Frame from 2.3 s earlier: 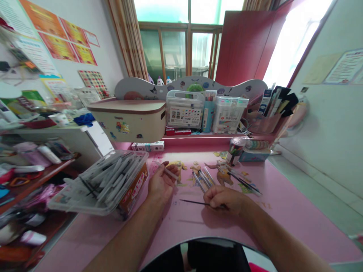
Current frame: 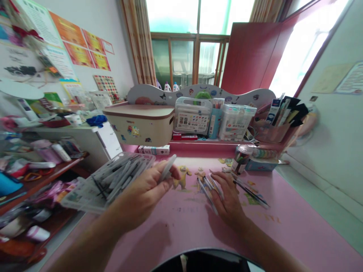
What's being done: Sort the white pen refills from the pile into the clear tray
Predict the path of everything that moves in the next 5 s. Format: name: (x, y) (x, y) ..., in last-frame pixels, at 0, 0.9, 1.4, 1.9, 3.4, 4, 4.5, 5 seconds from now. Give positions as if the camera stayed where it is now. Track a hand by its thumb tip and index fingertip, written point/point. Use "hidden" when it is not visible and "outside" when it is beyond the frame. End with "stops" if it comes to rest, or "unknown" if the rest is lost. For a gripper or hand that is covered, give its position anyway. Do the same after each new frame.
grey-white pen: hidden hidden hidden hidden hidden (203, 189) (195, 183) (187, 207)
left hand: (171, 180)/(172, 174) (126, 157)/(125, 156) unknown
right hand: (215, 190)/(210, 176) (215, 191)/(209, 180) (215, 191)/(209, 180) (216, 190)/(210, 179) (222, 188)/(222, 193) (205, 192)/(201, 195) (203, 196)/(200, 197) (202, 202)/(196, 200)

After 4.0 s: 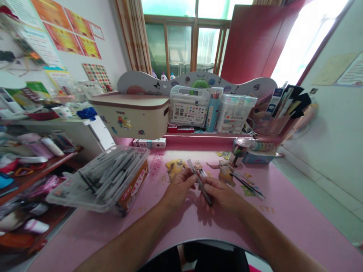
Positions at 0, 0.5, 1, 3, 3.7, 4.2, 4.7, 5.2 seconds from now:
grey-white pen: (199, 182) (190, 177) (183, 200) (190, 177) (188, 173) stops
left hand: (199, 175)/(199, 175) (193, 171)/(194, 169) (200, 192)/(201, 182) (194, 175)/(192, 168) (194, 174)/(191, 171) stops
right hand: (201, 185)/(198, 188) (199, 189)/(196, 191) (198, 195)/(192, 194) (213, 175)/(206, 175) (206, 177)/(206, 179) (207, 175)/(206, 184) (204, 178)/(205, 180) (207, 175)/(206, 180)

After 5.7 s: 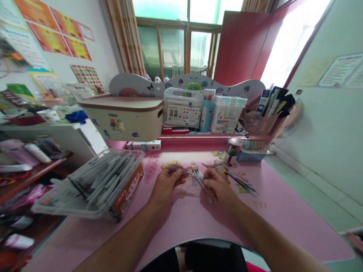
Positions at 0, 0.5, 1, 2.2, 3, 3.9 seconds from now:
grey-white pen: (183, 171) (178, 170) (184, 185) (190, 196) (183, 173) hidden
left hand: (184, 170)/(181, 167) (176, 166)/(176, 164) (188, 181)/(189, 173) (195, 192)/(196, 180) (193, 179)/(190, 175) unknown
right hand: (203, 182)/(206, 180) (200, 188)/(204, 191) (195, 189)/(200, 192) (198, 192)/(188, 174) (210, 179)/(205, 167) (208, 181)/(202, 169)

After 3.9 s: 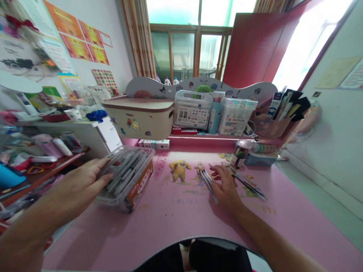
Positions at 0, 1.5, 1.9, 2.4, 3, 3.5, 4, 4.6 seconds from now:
grey-white pen: hidden hidden hidden hidden (204, 182) (201, 176) (197, 173) (196, 172)
right hand: (215, 181)/(210, 170) (216, 181)/(210, 171) (218, 182)/(214, 181) (217, 183)/(217, 188) (205, 184)/(205, 185) (203, 182)/(203, 189) (201, 182)/(203, 189) (202, 182)/(198, 181)

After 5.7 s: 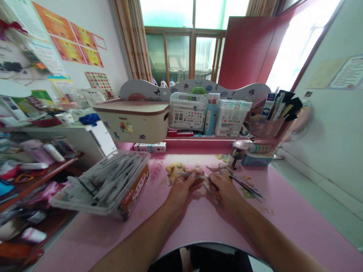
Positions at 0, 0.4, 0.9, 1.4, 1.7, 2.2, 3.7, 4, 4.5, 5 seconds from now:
grey-white pen: (192, 176) (192, 176) (192, 176) (192, 176) (191, 176) (190, 174) (191, 186) (200, 193) (197, 190) (190, 169)
left hand: (198, 173)/(199, 174) (197, 173)/(199, 175) (197, 171)/(199, 175) (198, 172)/(199, 175) (197, 172)/(199, 175) (195, 171)/(196, 174) (193, 178)/(195, 176) (202, 182)/(206, 179) (201, 184)/(202, 178) (201, 175)/(200, 173)
right hand: (208, 174)/(212, 184) (209, 174)/(211, 187) (206, 177)/(210, 187) (205, 181)/(208, 182) (206, 178)/(211, 188) (204, 181)/(209, 183) (209, 185)/(208, 180) (206, 183)/(199, 173) (208, 179)/(202, 175) (211, 177)/(207, 174)

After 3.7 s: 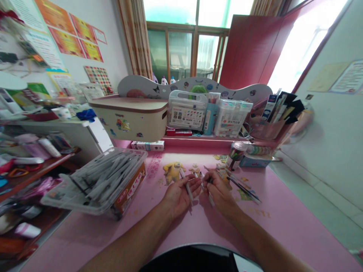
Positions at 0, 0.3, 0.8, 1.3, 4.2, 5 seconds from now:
grey-white pen: (187, 187) (196, 194) (193, 191) (187, 169) hidden hidden
left hand: (190, 179)/(192, 177) (199, 182)/(203, 180) (197, 184)/(199, 179) (198, 176)/(197, 173) (117, 160)/(111, 164) (110, 151)/(114, 152)
right hand: (205, 186)/(205, 181) (202, 184)/(197, 173) (205, 180)/(199, 175) (209, 178)/(204, 174) (204, 191)/(198, 183) (208, 183)/(204, 180)

